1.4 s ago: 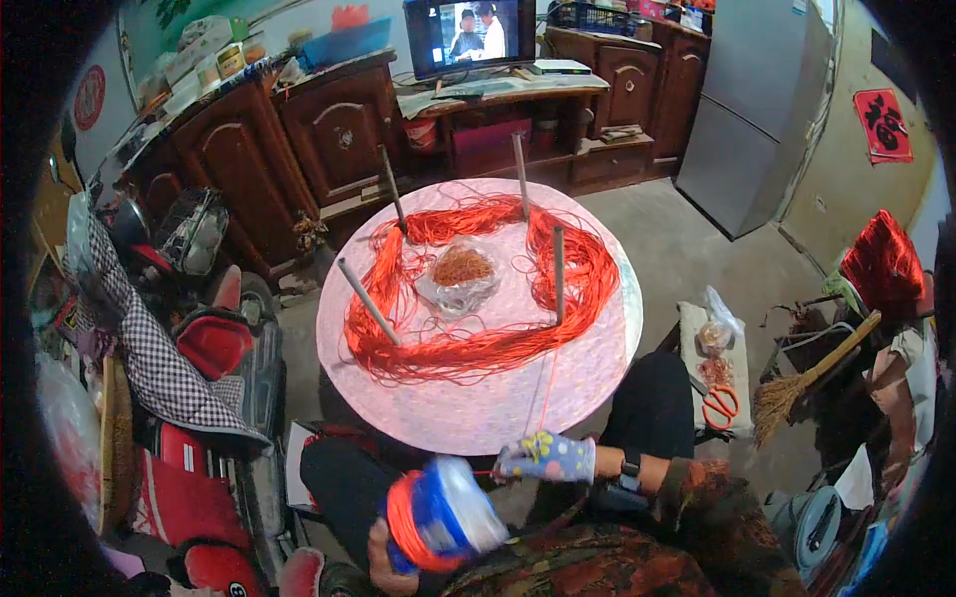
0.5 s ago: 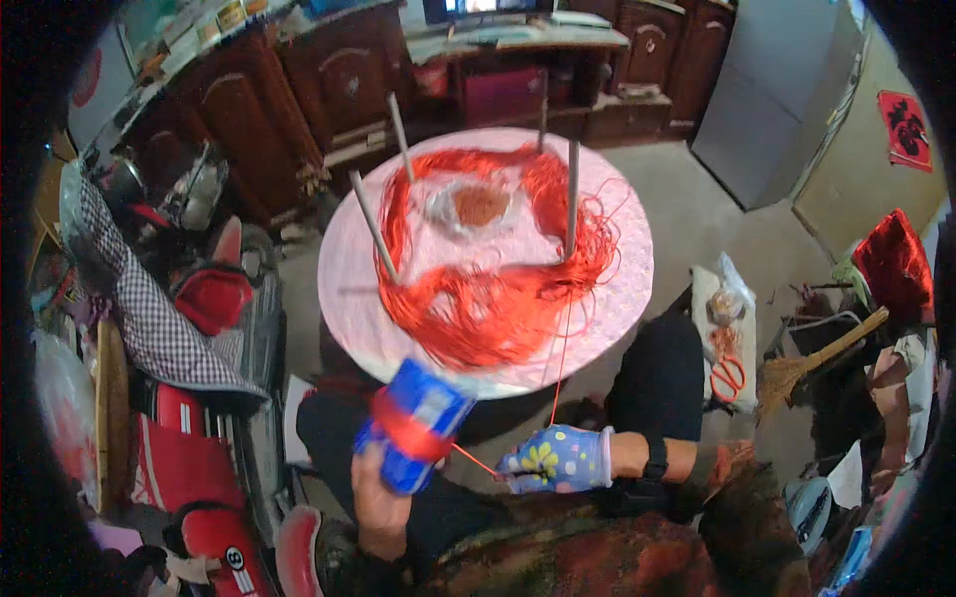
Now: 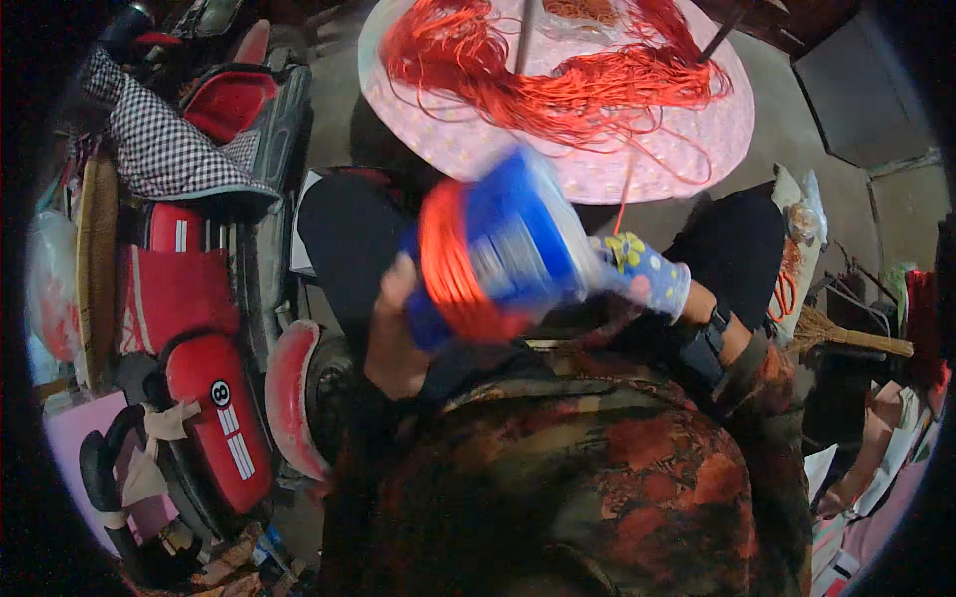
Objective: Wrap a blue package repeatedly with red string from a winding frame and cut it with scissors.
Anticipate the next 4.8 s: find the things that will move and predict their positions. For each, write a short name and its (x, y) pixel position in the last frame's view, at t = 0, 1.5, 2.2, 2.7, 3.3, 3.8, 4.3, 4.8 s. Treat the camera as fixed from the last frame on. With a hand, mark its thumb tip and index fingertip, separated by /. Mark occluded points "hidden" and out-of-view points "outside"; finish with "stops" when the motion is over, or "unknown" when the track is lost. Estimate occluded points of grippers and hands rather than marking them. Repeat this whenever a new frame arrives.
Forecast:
blue plastic package: (496, 251) (509, 287) (550, 342) (506, 268) (498, 239) (484, 320) (545, 341) (496, 251)
coil of red string: (456, 269) (530, 281) (556, 341) (523, 258) (500, 234) (412, 315) (550, 340) (504, 243)
left hand: (463, 289)/(429, 234) (486, 282)/(483, 261) (513, 329)/(521, 302) (484, 266)/(477, 247) (447, 242)/(457, 223) (395, 281)/(466, 246) (508, 323)/(516, 299) (461, 255)/(454, 237)
right hand: (576, 277)/(573, 277) (579, 303)/(580, 295) (568, 261)/(573, 256) (567, 302)/(571, 283) (577, 315)/(573, 303) (577, 262)/(566, 268) (560, 260)/(564, 249) (570, 321)/(574, 312)

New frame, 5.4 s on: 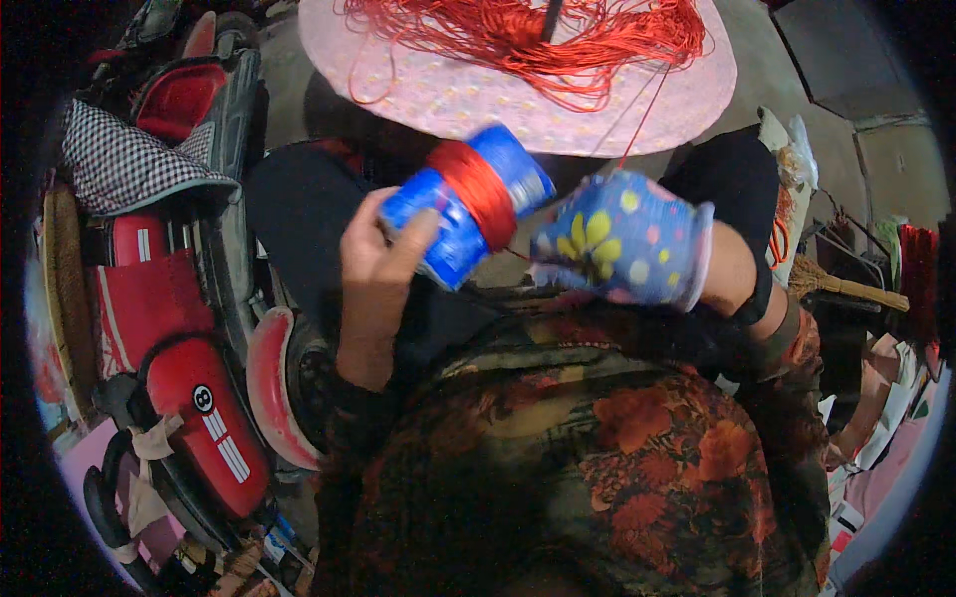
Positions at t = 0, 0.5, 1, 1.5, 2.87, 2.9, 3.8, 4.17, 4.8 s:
blue plastic package: (465, 204) (404, 169) (471, 307) (516, 300) (499, 283) (511, 297) (449, 309) (492, 275) (521, 298)
coil of red string: (474, 194) (384, 182) (405, 295) (519, 297) (519, 272) (526, 288) (365, 291) (510, 265) (534, 294)
left hand: (428, 210)/(423, 194) (318, 203)/(351, 168) (402, 266)/(430, 233) (457, 281)/(471, 237) (454, 270)/(450, 236) (472, 288)/(473, 253) (427, 289)/(454, 240) (454, 257)/(454, 229) (482, 286)/(487, 253)
right hand: (568, 267)/(560, 249) (556, 253)/(556, 242) (551, 215)/(545, 206) (541, 197)/(535, 185) (538, 248)/(553, 228) (538, 226)/(548, 208) (563, 184)/(546, 189) (546, 239)/(548, 225) (548, 232)/(551, 212)

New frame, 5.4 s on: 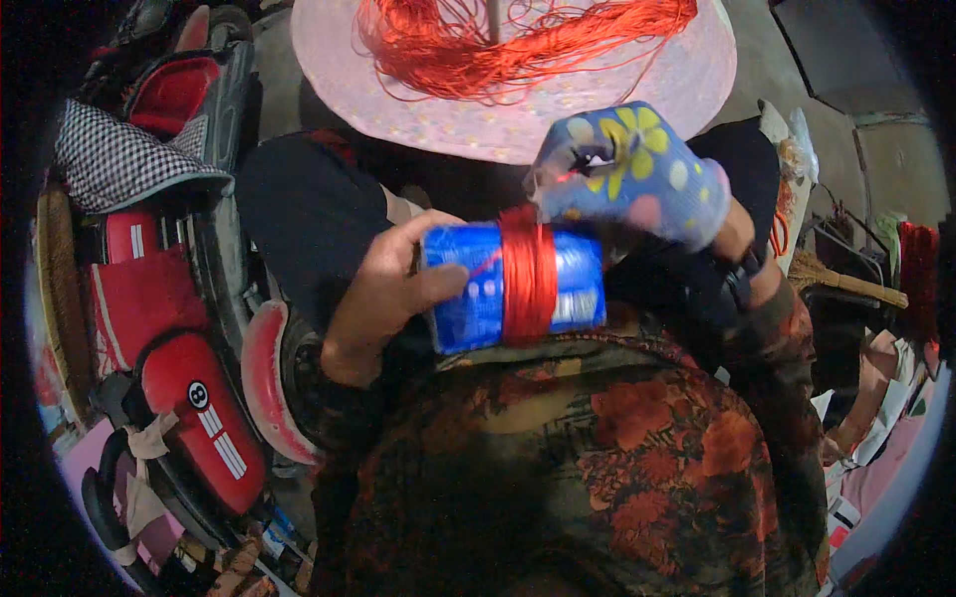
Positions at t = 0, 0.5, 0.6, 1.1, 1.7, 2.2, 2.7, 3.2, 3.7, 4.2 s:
blue plastic package: (514, 284) (475, 234) (517, 287) (484, 212) (448, 169) (485, 289) (520, 300) (518, 272) (466, 206) (451, 209)
coil of red string: (527, 276) (503, 219) (528, 282) (506, 202) (436, 170) (428, 285) (529, 298) (533, 265) (475, 194) (395, 237)
left hand: (470, 273)/(474, 239) (449, 234)/(447, 206) (460, 271)/(474, 237) (450, 211)/(451, 189) (386, 208)/(404, 178) (347, 269)/(423, 214) (465, 279)/(484, 248) (470, 251)/(478, 230) (412, 204)/(422, 186) (333, 239)/(392, 202)
right hand: (551, 207)/(549, 187) (563, 258)/(566, 240) (548, 206)/(549, 189) (551, 267)/(576, 238) (545, 294)/(558, 271) (554, 215)/(542, 212) (549, 171)/(546, 171) (556, 231)/(569, 208) (555, 275)/(561, 254) (565, 254)/(559, 248)

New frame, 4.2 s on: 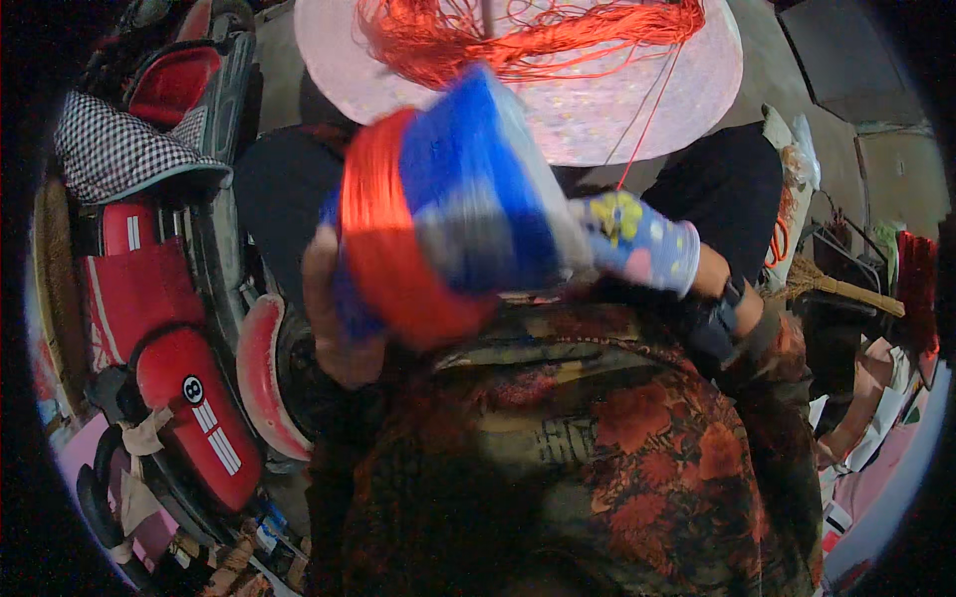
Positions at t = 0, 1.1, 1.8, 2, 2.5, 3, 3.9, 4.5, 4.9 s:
blue plastic package: (448, 209) (493, 333) (491, 331) (431, 162) (444, 232) (516, 310) (418, 174) (501, 316) (275, 237)
coil of red string: (391, 239) (459, 314) (464, 312) (424, 159) (356, 253) (516, 307) (423, 171) (516, 331) (223, 323)
left hand: (329, 241)/(388, 202) (419, 252)/(452, 213) (382, 276)/(443, 229) (345, 184)/(384, 148) (303, 243)/(406, 172) (433, 276)/(470, 236) (364, 191)/(373, 166) (453, 300)/(461, 257) (284, 285)/(320, 229)
right hand: (564, 256)/(558, 249) (554, 195)/(546, 190) (559, 175)/(547, 174) (554, 275)/(550, 257) (558, 213)/(553, 214) (554, 198)/(559, 194) (570, 268)/(538, 248) (497, 285)/(507, 266) (556, 213)/(551, 202)

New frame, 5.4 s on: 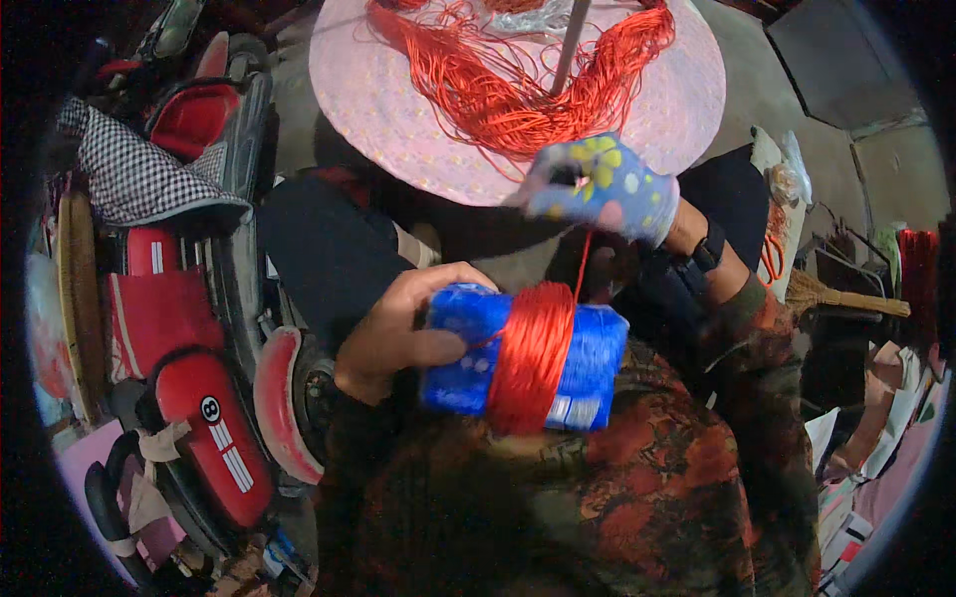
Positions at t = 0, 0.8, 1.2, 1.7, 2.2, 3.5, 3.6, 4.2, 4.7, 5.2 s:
blue plastic package: (523, 358) (515, 316) (458, 215) (410, 349) (509, 325) (515, 318) (509, 348) (518, 304) (459, 238) (483, 239)
coil of red string: (532, 358) (525, 313) (463, 208) (322, 296) (515, 323) (526, 318) (513, 344) (532, 303) (468, 229) (487, 232)
left hand: (465, 352)/(486, 299) (456, 301)/(476, 267) (399, 233)/(417, 209) (358, 282)/(404, 246) (442, 308)/(473, 276) (468, 299)/(481, 280) (448, 304)/(479, 289) (467, 283)/(475, 260) (413, 244)/(426, 227) (428, 259)/(453, 229)
right hand: (547, 209)/(545, 197) (541, 222)/(538, 220) (554, 306)/(556, 292) (552, 252)/(549, 261) (530, 227)/(532, 229) (528, 247)/(533, 230) (536, 219)/(532, 212) (534, 261)/(546, 242) (555, 301)/(561, 282) (544, 275)/(540, 217)

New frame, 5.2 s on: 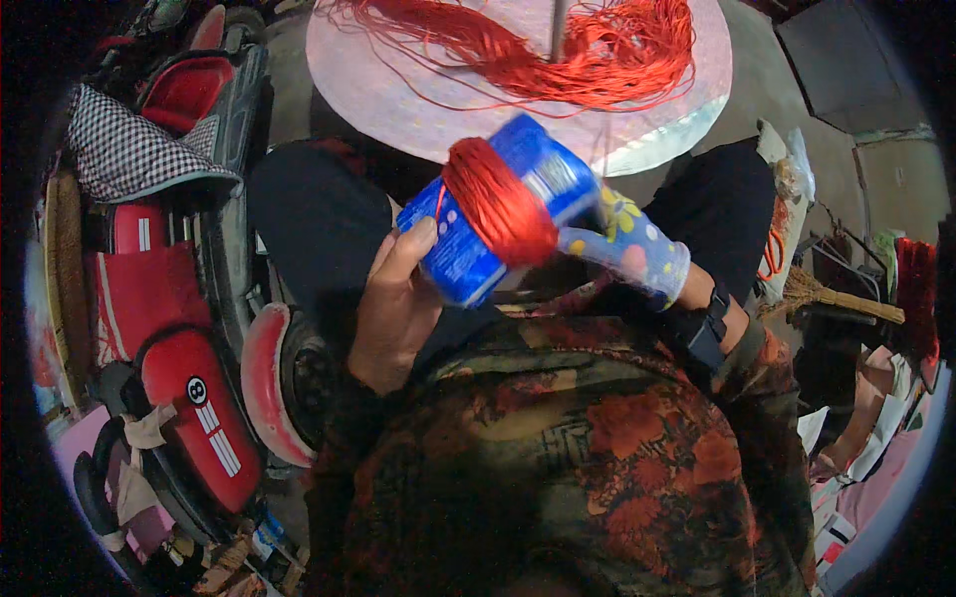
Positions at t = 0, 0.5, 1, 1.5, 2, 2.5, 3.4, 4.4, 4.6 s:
blue plastic package: (496, 209) (547, 252) (556, 321) (550, 333) (546, 349) (551, 346) (553, 343) (564, 286) (493, 315)
coil of red string: (499, 203) (554, 232) (560, 303) (551, 298) (541, 288) (551, 277) (557, 266) (606, 177) (660, 175)
left hand: (437, 226)/(464, 197) (491, 266)/(499, 224) (520, 333)/(524, 233) (520, 335)/(523, 237) (509, 322)/(524, 239) (536, 290)/(541, 222) (518, 309)/(546, 232) (538, 305)/(546, 222) (471, 340)/(484, 230)
right hand: (555, 252)/(553, 192) (582, 288)/(601, 171) (599, 370)/(597, 222) (584, 363)/(576, 243) (581, 344)/(560, 260) (573, 314)/(566, 228) (590, 346)/(569, 239) (639, 199)/(619, 159) (714, 168)/(685, 131)

